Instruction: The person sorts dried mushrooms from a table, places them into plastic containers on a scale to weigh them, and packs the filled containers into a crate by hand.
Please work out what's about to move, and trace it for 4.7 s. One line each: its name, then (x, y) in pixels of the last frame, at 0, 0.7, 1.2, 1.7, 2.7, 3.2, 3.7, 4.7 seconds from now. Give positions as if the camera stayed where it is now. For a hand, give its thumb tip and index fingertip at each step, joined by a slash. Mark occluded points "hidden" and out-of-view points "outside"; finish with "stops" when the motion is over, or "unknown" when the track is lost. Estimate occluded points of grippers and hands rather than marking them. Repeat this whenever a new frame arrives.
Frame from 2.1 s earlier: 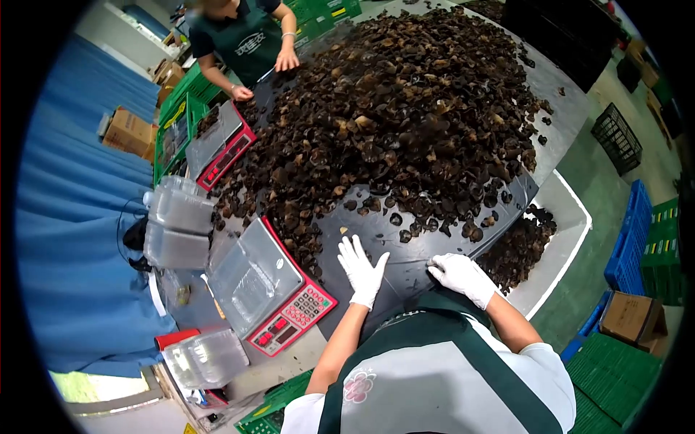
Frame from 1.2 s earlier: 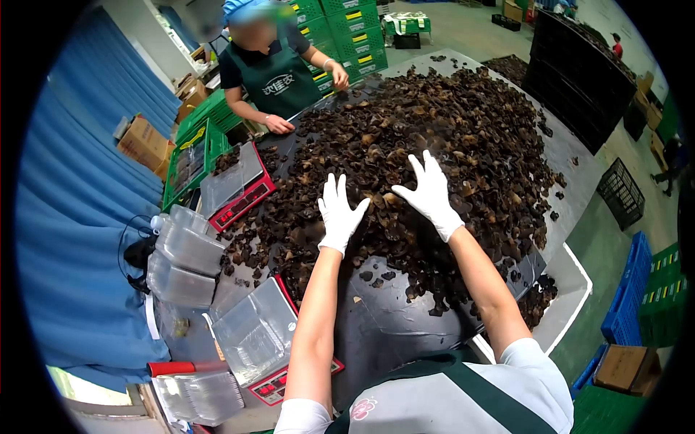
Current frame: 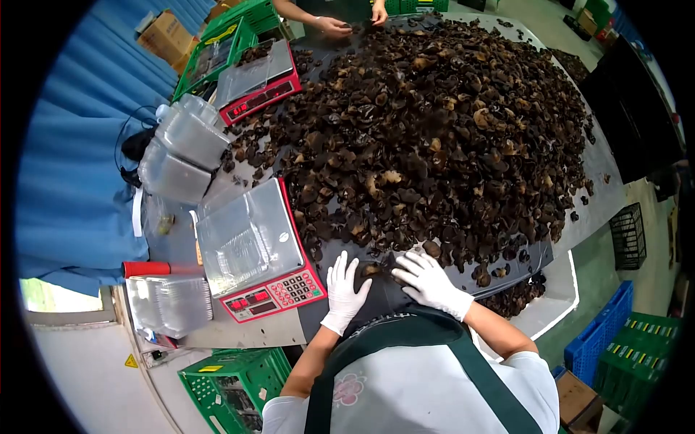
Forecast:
handful of dark mushrooms: hidden hidden hidden hidden hidden hidden (381, 278) (355, 265)
left hand: (368, 282)/(355, 260) (366, 267)/(352, 242) (373, 258)/(361, 231) (373, 271)/(363, 246) (366, 261)/(354, 231) (368, 289)/(347, 257) (386, 309)/(372, 264) (362, 264)/(359, 252)
right hand: (406, 290)/(396, 270) (379, 276)/(376, 252) (410, 247)/(410, 231) (396, 296)/(392, 271) (399, 270)/(398, 254) (434, 296)/(440, 257) (402, 294)/(395, 261) (415, 305)/(416, 263)

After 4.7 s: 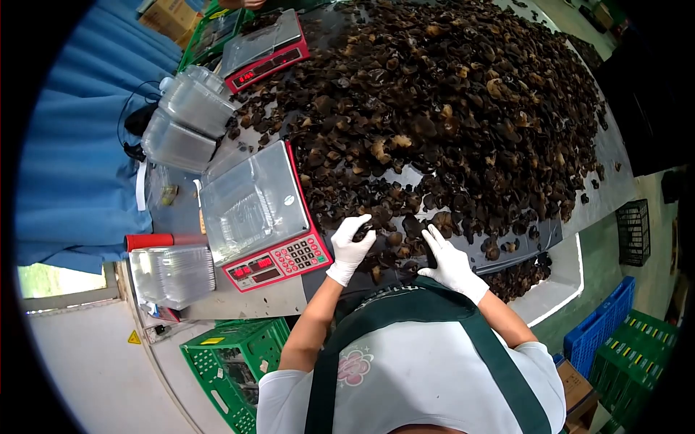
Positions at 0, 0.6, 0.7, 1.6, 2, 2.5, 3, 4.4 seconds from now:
handful of dark mushrooms: (363, 230) (218, 215) (228, 214) (245, 219) (245, 219) (245, 219) (245, 219) hidden
handful of dark mushrooms: hidden hidden hidden hidden (395, 216) (352, 214) (220, 215) (238, 215)
left hand: (369, 229)/(367, 216) (214, 209)/(203, 200) (230, 209)/(222, 198) (409, 235)/(386, 186) (410, 231)/(407, 210) (361, 203)/(360, 200) (222, 201)/(215, 197) (407, 251)/(409, 240)
right hand: (422, 275)/(425, 231) (416, 263)/(418, 218) (410, 256)/(413, 212) (432, 220)/(436, 198) (431, 218)/(433, 199) (431, 219)/(433, 200) (415, 228)/(422, 200) (430, 227)/(431, 211)

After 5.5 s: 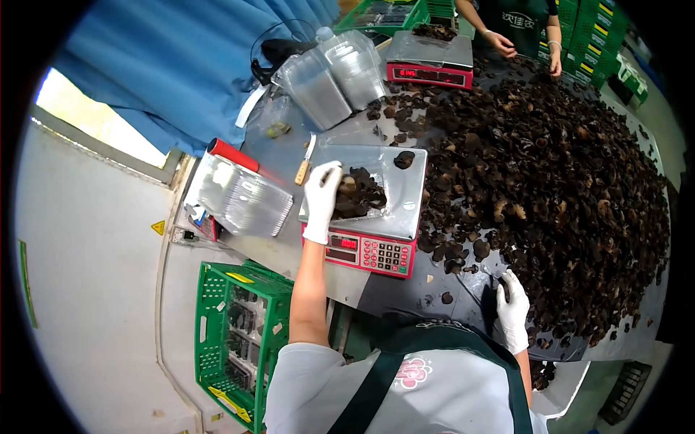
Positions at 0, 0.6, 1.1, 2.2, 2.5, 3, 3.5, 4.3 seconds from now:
round black mushroom piece: (404, 159) (404, 159) (404, 159) (404, 159) (404, 159) (404, 159) (429, 155) (471, 210)
left hand: (338, 171)/(337, 166) (305, 173)/(303, 163) (343, 219)/(315, 169) (338, 205)/(328, 180) (338, 206)/(327, 180) (295, 186)/(289, 175) (293, 178)/(290, 168) (323, 141)/(325, 137)
right hand: (500, 287)/(505, 275) (481, 286)/(484, 275) (428, 241)/(429, 229) (364, 169)/(367, 168) (383, 199)/(385, 197) (428, 219)/(430, 210) (426, 159)/(427, 142) (462, 213)/(470, 198)

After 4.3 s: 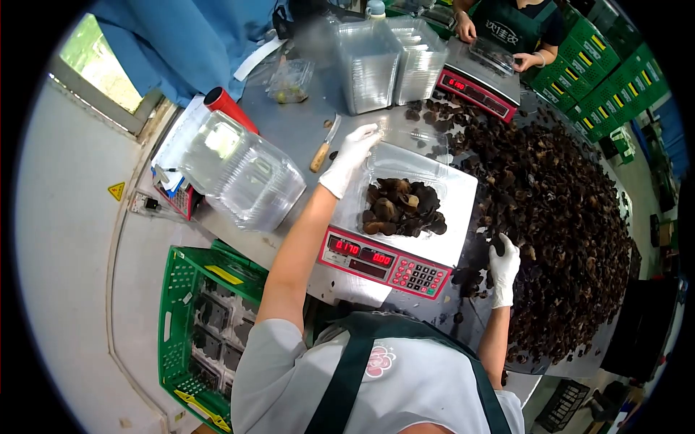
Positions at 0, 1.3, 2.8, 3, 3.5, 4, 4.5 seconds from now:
clear plastic clamshell container: (403, 196) (406, 205) (344, 305) (326, 298) (216, 324) (210, 279) hidden
left hand: (380, 136)/(375, 129) (364, 221)/(361, 205) (296, 292)/(281, 280) (278, 328)/(274, 287) (193, 341)/(197, 324) (211, 274)/(191, 288) (266, 199)/(260, 182)
right hand: (493, 247)/(502, 235) (442, 240)/(444, 232) (391, 283)/(388, 289) (358, 301)/(360, 296) (314, 339)/(308, 334) (359, 312)/(362, 306) (392, 312)/(393, 306)

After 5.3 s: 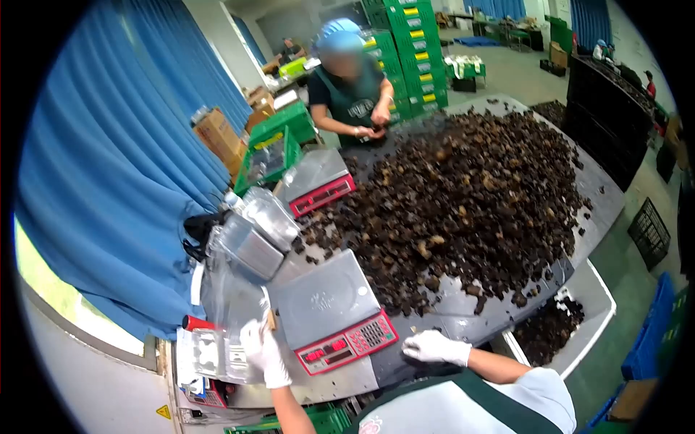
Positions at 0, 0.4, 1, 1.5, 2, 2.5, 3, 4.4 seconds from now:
clear plastic clamshell container: (241, 331) (331, 298) (335, 292) stops
light brown mushroom piece: hidden (436, 237) (436, 237) (436, 237) (447, 248) (456, 247) (525, 270) hidden
left hand: (264, 327)/(261, 326) (352, 317)/(335, 315) (421, 287)/(417, 283) (420, 281)/(408, 273) (430, 278)/(426, 267) (440, 284)/(433, 272) (462, 295)/(456, 280) (439, 297)/(431, 277)
right hand: (405, 351)/(405, 349) (444, 336)/(445, 334) (427, 260)/(432, 250) (439, 269)/(441, 270) (442, 277)/(441, 263) (461, 270)/(462, 267) (527, 297)/(526, 292) (459, 291)/(456, 277)

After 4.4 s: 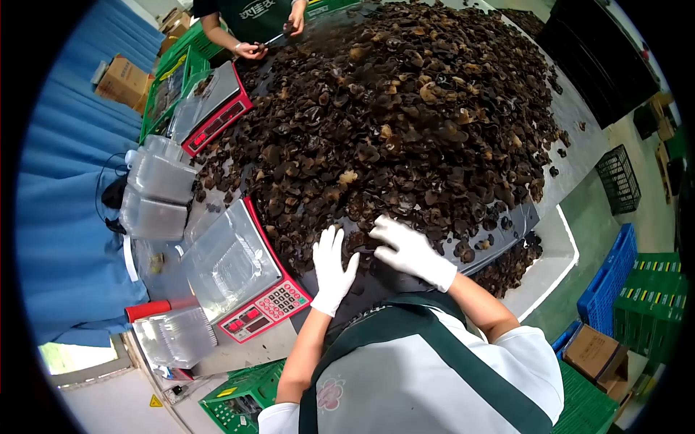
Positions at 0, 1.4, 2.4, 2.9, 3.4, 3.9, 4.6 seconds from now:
handful of dark mushrooms: hidden hidden hidden hidden (368, 255) (386, 242) (303, 248)
left hand: (355, 256)/(341, 231) (372, 296)/(356, 266) unknown
right hand: (380, 252)/(375, 231) (389, 285)/(384, 259) (398, 243)/(399, 243) (449, 290)/(459, 279) (383, 273)/(375, 235) (399, 253)/(400, 228) (390, 269)/(390, 236)

